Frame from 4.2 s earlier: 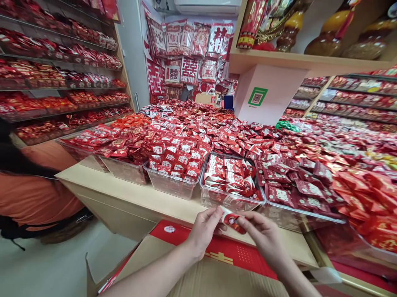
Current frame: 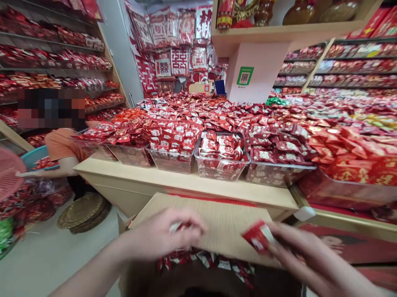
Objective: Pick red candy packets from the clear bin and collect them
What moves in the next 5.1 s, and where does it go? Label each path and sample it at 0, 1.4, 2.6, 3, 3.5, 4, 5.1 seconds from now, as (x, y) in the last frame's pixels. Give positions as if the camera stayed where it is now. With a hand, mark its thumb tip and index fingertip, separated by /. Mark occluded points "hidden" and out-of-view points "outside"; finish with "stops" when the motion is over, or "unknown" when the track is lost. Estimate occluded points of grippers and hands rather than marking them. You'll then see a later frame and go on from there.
red and white candy packet: hidden (234, 181) (224, 181) (214, 135) (203, 138) (213, 127) hidden
red and white candy packet: (180, 226) (227, 190) (218, 202) (216, 207) (218, 210) (217, 210) (209, 184)
left hand: (199, 240)/(205, 242) (231, 183)/(231, 194) (207, 177)/(226, 193) (210, 185)/(222, 197) (216, 189)/(224, 199) (217, 189)/(224, 199) (216, 188)/(212, 178)

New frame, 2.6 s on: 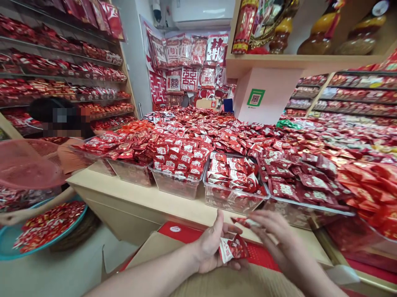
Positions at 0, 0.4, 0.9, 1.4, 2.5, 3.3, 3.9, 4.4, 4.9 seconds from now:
red and white candy packet: (244, 222) (227, 155) (214, 158) (227, 147) hidden hidden hidden hidden hidden
red and white candy packet: (234, 249) (230, 252) (231, 255) (231, 256) (223, 222) (228, 220) (234, 164) (226, 159) (221, 160)
left hand: (220, 210)/(244, 234) (221, 218)/(237, 237) (228, 224)/(239, 240) (230, 225)/(238, 240) (233, 230)/(226, 211) (229, 221)/(225, 219) (211, 167)/(214, 170) (211, 171)/(215, 172) (209, 171)/(220, 166)
right hand: (255, 226)/(246, 215) (229, 155)/(231, 153) (215, 160)/(218, 159) (224, 150)/(227, 148) (230, 220)/(226, 211) (235, 225)/(236, 220) (244, 162)/(245, 165) (234, 161)/(237, 156) (225, 167)/(226, 163)

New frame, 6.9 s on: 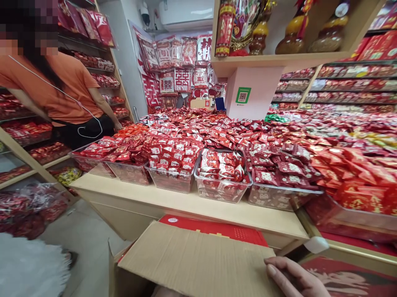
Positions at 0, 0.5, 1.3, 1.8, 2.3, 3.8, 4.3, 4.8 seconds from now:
red and white candy packet: hidden hidden (221, 201) (220, 210) (223, 214) (219, 215) (224, 205) (229, 184)
red and white candy packet: hidden hidden (220, 217) (213, 223) (214, 224) (209, 223) (216, 233) (205, 223)
red and white candy packet: hidden (187, 293) (209, 233) (199, 238) (202, 239) (197, 239) (198, 248) (193, 240)
left hand: (194, 282)/(197, 272) (185, 266)/(197, 259) (223, 204)/(220, 196) (221, 211)/(224, 212) (219, 207)/(223, 211) (214, 206)/(219, 211) (223, 219)/(216, 231) (212, 204)/(215, 214)

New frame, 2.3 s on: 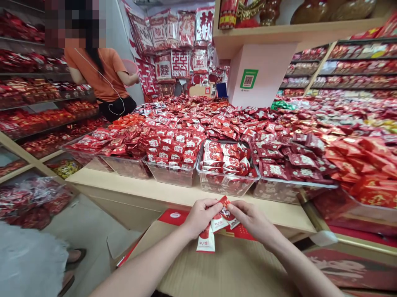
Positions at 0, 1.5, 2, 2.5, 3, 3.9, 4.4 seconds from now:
red and white candy packet: (228, 210) (224, 212) (229, 202) (234, 179) hidden hidden hidden
red and white candy packet: (218, 221) (213, 221) (221, 231) (209, 220) (211, 224) (212, 210) (217, 200)
red and white candy packet: (206, 237) (201, 238) (202, 246) (196, 239) (197, 240) (198, 234) (201, 230)
left hand: (224, 204)/(227, 207) (218, 202)/(223, 207) (229, 217)/(220, 228) (215, 201)/(218, 211) (220, 210)/(218, 214) (213, 202)/(215, 193) (216, 198)/(218, 197)
right hand: (230, 203)/(227, 206) (220, 201)/(223, 207) (229, 192)/(233, 199) (241, 173)/(245, 171) unknown

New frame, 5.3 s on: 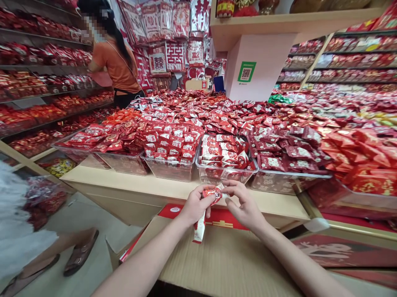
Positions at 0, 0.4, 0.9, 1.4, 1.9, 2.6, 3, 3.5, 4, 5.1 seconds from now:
red and white candy packet: (213, 195) (217, 200) (231, 152) (226, 147) hidden hidden hidden hidden hidden hidden
red and white candy packet: (200, 228) (200, 231) (200, 228) (199, 230) (202, 222) (214, 206) (215, 196) (218, 205) (215, 192) (214, 151)
left hand: (217, 195)/(215, 189) (220, 198)/(223, 196) (213, 191)/(212, 189) (212, 195)/(213, 193) (205, 186)/(206, 186) (214, 192)/(214, 193) (212, 189)/(212, 191) (217, 203)/(223, 200) (217, 194)/(208, 178) (216, 199)/(216, 188)
right hand: (226, 197)/(221, 191) (223, 195)/(221, 196) (236, 157)/(235, 155) (230, 147)/(227, 147) (204, 217)/(205, 213) (213, 210)/(212, 208) (222, 196)/(221, 193) (219, 199)/(221, 198) (223, 198)/(224, 190) (218, 153)/(218, 156)

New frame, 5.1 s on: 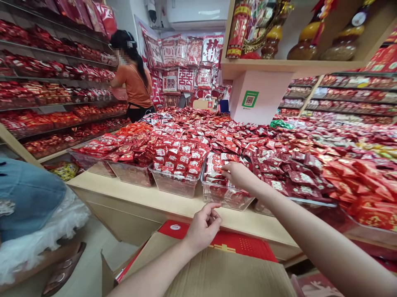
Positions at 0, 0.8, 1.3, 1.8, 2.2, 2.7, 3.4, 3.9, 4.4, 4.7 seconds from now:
red and white candy packet: (221, 168) (209, 198) (204, 204) (206, 206) (206, 204) (214, 209) (219, 174) (213, 213) stops
left hand: (221, 218)/(221, 206) (213, 205)/(207, 190) (209, 200)/(208, 202) (212, 202)/(210, 206) (206, 199)/(208, 196) (212, 204)/(213, 199) (212, 205)/(211, 197) (217, 208)/(218, 209) stops
right hand: (225, 171)/(224, 174) (221, 190)/(221, 197) (221, 179)/(217, 177) (219, 176)/(217, 177) (221, 175)/(218, 174) (221, 201)/(214, 202) (221, 174)/(215, 174) (223, 213)/(225, 220) (222, 215)/(223, 221) (222, 215)/(221, 221)

